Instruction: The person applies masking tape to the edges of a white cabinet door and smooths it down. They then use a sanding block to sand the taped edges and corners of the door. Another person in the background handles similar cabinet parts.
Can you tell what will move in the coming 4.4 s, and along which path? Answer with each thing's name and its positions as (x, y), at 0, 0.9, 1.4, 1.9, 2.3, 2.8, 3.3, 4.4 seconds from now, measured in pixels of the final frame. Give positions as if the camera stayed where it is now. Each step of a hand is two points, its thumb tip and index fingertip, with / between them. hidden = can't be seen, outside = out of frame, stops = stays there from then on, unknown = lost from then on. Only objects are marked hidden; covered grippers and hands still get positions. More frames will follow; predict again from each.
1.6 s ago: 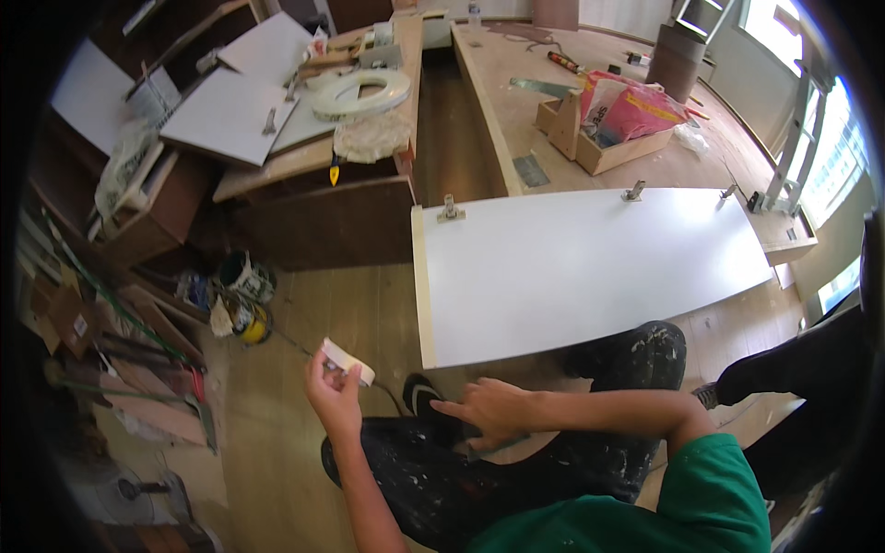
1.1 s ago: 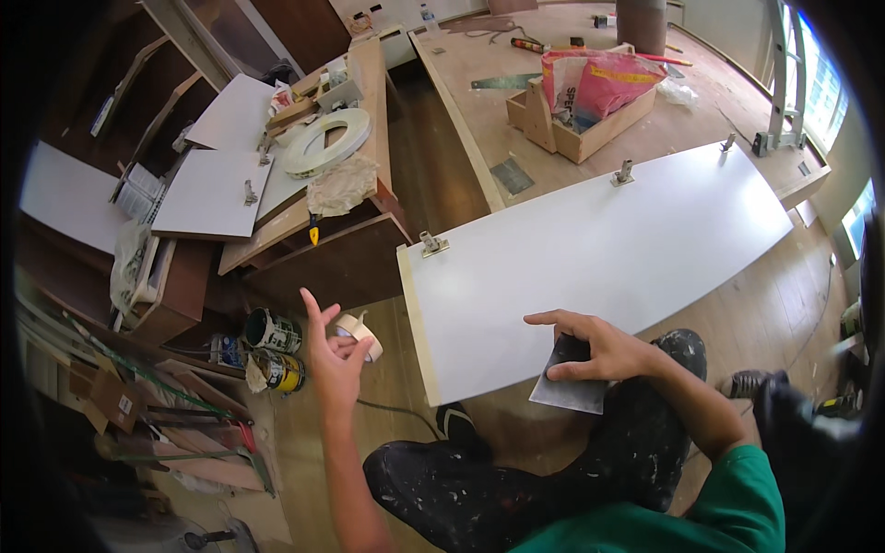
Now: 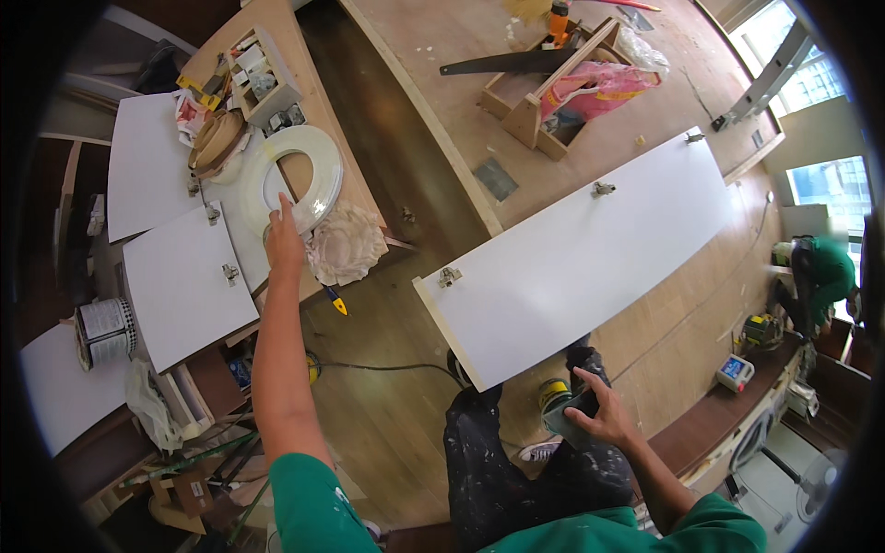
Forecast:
dark flat rectangular scraper: (570, 416) (537, 393) (420, 414) (434, 374) (419, 308) (415, 304) stops
left hand: (290, 235)/(280, 194) (402, 330)/(397, 308) (438, 293)/(434, 290) (406, 279)/(410, 274) (411, 285)/(414, 280) stops
right hand: (570, 415)/(580, 371) (548, 390)/(554, 385) (433, 413)/(440, 410) (440, 372)/(444, 379) (424, 307)/(432, 308) (422, 295)/(427, 304) stops

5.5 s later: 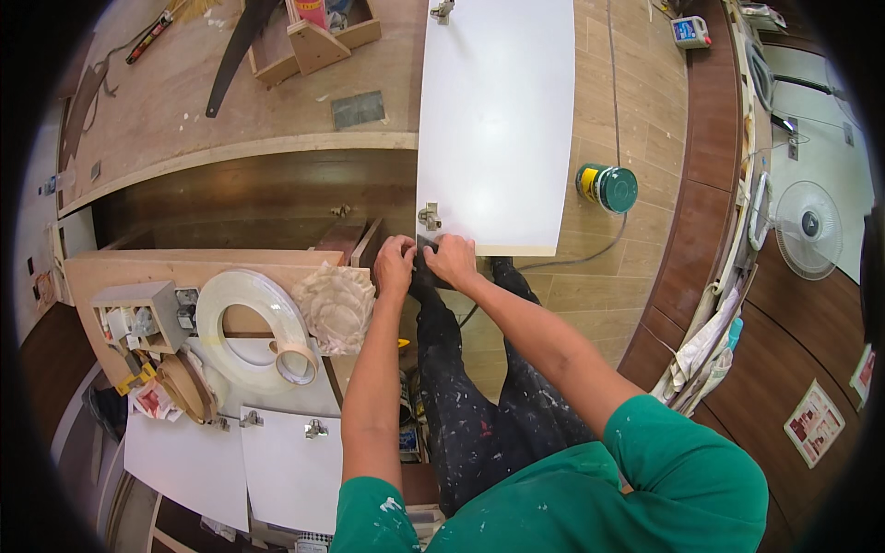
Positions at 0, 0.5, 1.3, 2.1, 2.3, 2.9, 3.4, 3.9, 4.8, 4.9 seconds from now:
dark flat rectangular scraper: (429, 259) (426, 254) (425, 255) (424, 253) (425, 253) (424, 252) (511, 309) (576, 323) (623, 309) (622, 309)
left hand: (413, 248)/(409, 244) (413, 251)/(412, 248) (413, 255)/(410, 250) (413, 258)/(409, 250) (412, 257)/(409, 252) (414, 268)/(413, 264) (413, 246)/(397, 242) (398, 276)/(411, 294) (374, 408)/(377, 402) (370, 407)/(370, 399)
right hand: (427, 248)/(439, 252) (426, 248)/(439, 252) (427, 248)/(439, 251) (427, 248)/(438, 249) (426, 248)/(439, 250) (425, 249)/(435, 251) (509, 294)/(519, 298) (580, 307)/(582, 312) (623, 304)/(623, 304) (628, 301)/(628, 301)

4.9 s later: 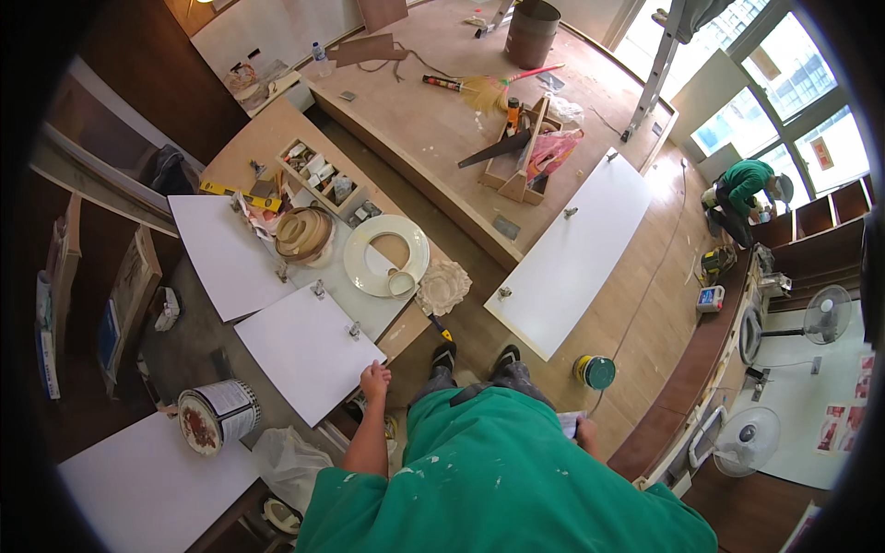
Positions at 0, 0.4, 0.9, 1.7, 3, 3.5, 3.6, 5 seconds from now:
roll of masking tape: (401, 283) (401, 283) (401, 283) (416, 301) (606, 276) (615, 268) (609, 273) (617, 209)
dark flat rectangular scraper: (570, 423) (579, 432) (530, 494) (549, 474) (600, 469) (659, 392) (668, 384) (683, 302)
left hand: (378, 366)/(380, 364) (364, 312)/(364, 317) (410, 317)/(407, 308) (427, 310)/(416, 300) (602, 282)/(595, 277) (611, 271)/(603, 267) (605, 278)/(598, 275) (616, 207)/(611, 201)
right hand: (577, 416)/(576, 421) (595, 426)/(591, 431) (545, 495)/(539, 500) (565, 477)/(559, 480) (621, 465)/(614, 469) (677, 386)/(672, 391) (685, 377)/(681, 383) (701, 300)/(694, 303)

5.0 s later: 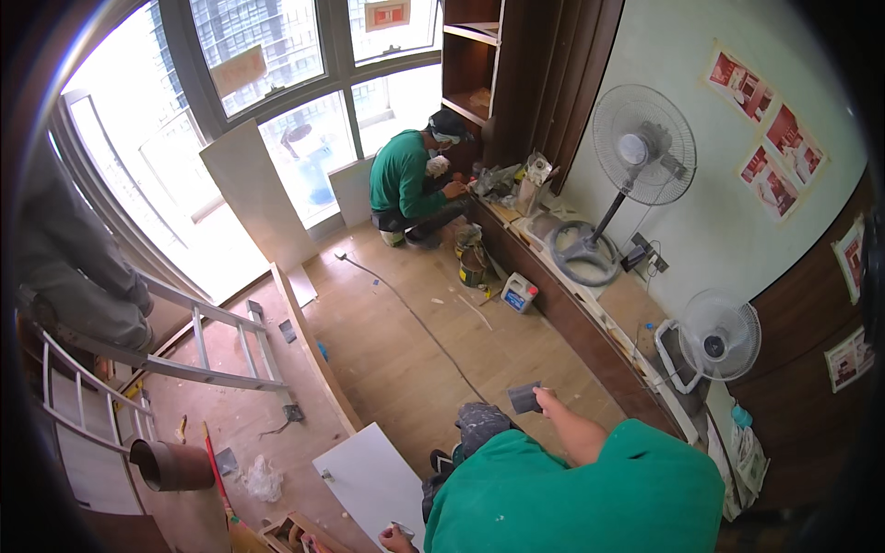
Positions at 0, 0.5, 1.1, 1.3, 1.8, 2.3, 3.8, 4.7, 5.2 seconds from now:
roll of masking tape: (401, 529) (400, 515) (426, 501) (453, 500) (387, 497) (371, 494) (342, 492) (351, 482) (312, 454)
dark flat rectangular scraper: (524, 398) (509, 370) (368, 316) (363, 351) (361, 393) (338, 425) (333, 433) stops
left hand: (396, 519)/(389, 525) (388, 500)/(383, 507) (429, 494)/(429, 507) (448, 491)/(449, 507) (382, 506)/(388, 504) (367, 502)/(365, 504) (344, 501)/(347, 500) (364, 491)/(359, 498) (407, 535)/(408, 546)
right hand: (533, 386)/(533, 388) (512, 358)/(516, 361) (362, 304)/(369, 307) (358, 343)/(363, 344) (357, 386)/(364, 386) (338, 418)/(343, 408) (313, 433)/(307, 434) (363, 474)/(360, 477) (326, 454)/(321, 455)

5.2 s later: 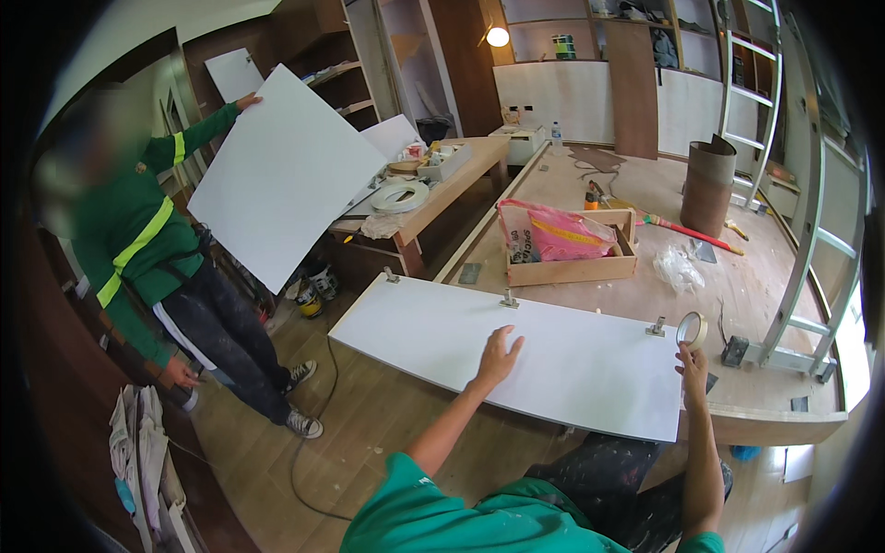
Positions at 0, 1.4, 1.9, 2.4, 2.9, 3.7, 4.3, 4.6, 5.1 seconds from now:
roll of masking tape: (691, 330) (717, 328) (725, 324) (723, 326) stops
white laminate sheet with brown back: (283, 177) (283, 177) (283, 177) (283, 177) (283, 177) (283, 177) (287, 336) (282, 365) (293, 362)
left hand: (522, 341)/(510, 329) (511, 360)/(501, 345) (470, 345)/(477, 343) (465, 352)/(468, 355) (470, 354)/(466, 359) (333, 310)/(365, 316) (319, 376)/(323, 381) (321, 400)/(329, 403) (328, 401)/(335, 405)
right hand: (682, 347)/(680, 345) (710, 342)/(706, 338) stops

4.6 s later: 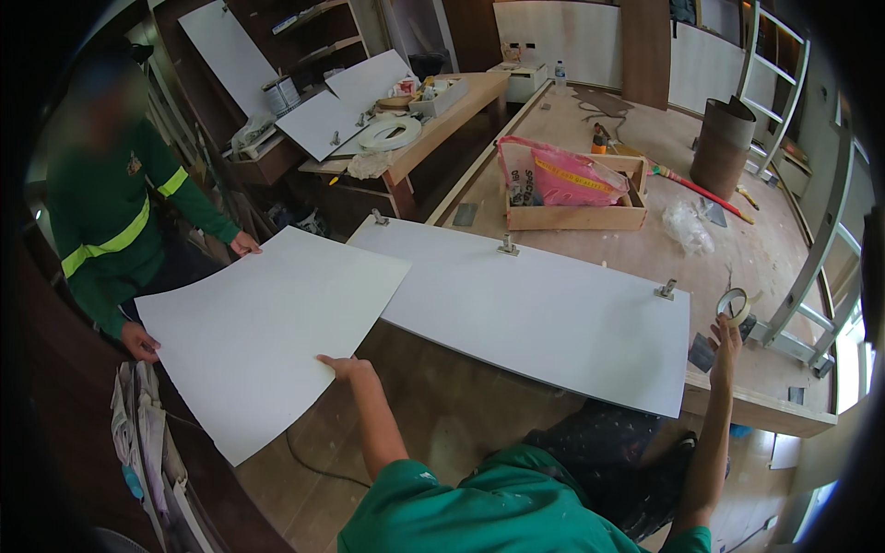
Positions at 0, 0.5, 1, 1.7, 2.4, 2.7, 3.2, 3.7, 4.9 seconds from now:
roll of masking tape: (733, 307) (736, 306) (735, 309) (738, 305) (748, 312) (750, 312) (760, 339) (781, 364) (766, 293)
white laminate sheet with brown back: (265, 329) (279, 324) (274, 303) (329, 243) stops
left hand: (316, 354)/(324, 356) (323, 354)/(331, 357) (322, 356)/(340, 347) (487, 314)/(468, 293) (645, 425)/(653, 386) (628, 375)/(630, 337) (594, 297)/(578, 267) (600, 297)/(583, 268) (601, 307)/(591, 276)
right hand: (725, 318)/(721, 313) (729, 320)/(725, 314) (727, 320)/(723, 315) (728, 318)/(724, 314) (733, 320)/(729, 317) (737, 324)/(734, 321) (747, 351)/(743, 347) (772, 373)/(769, 368) (756, 308)/(752, 303)

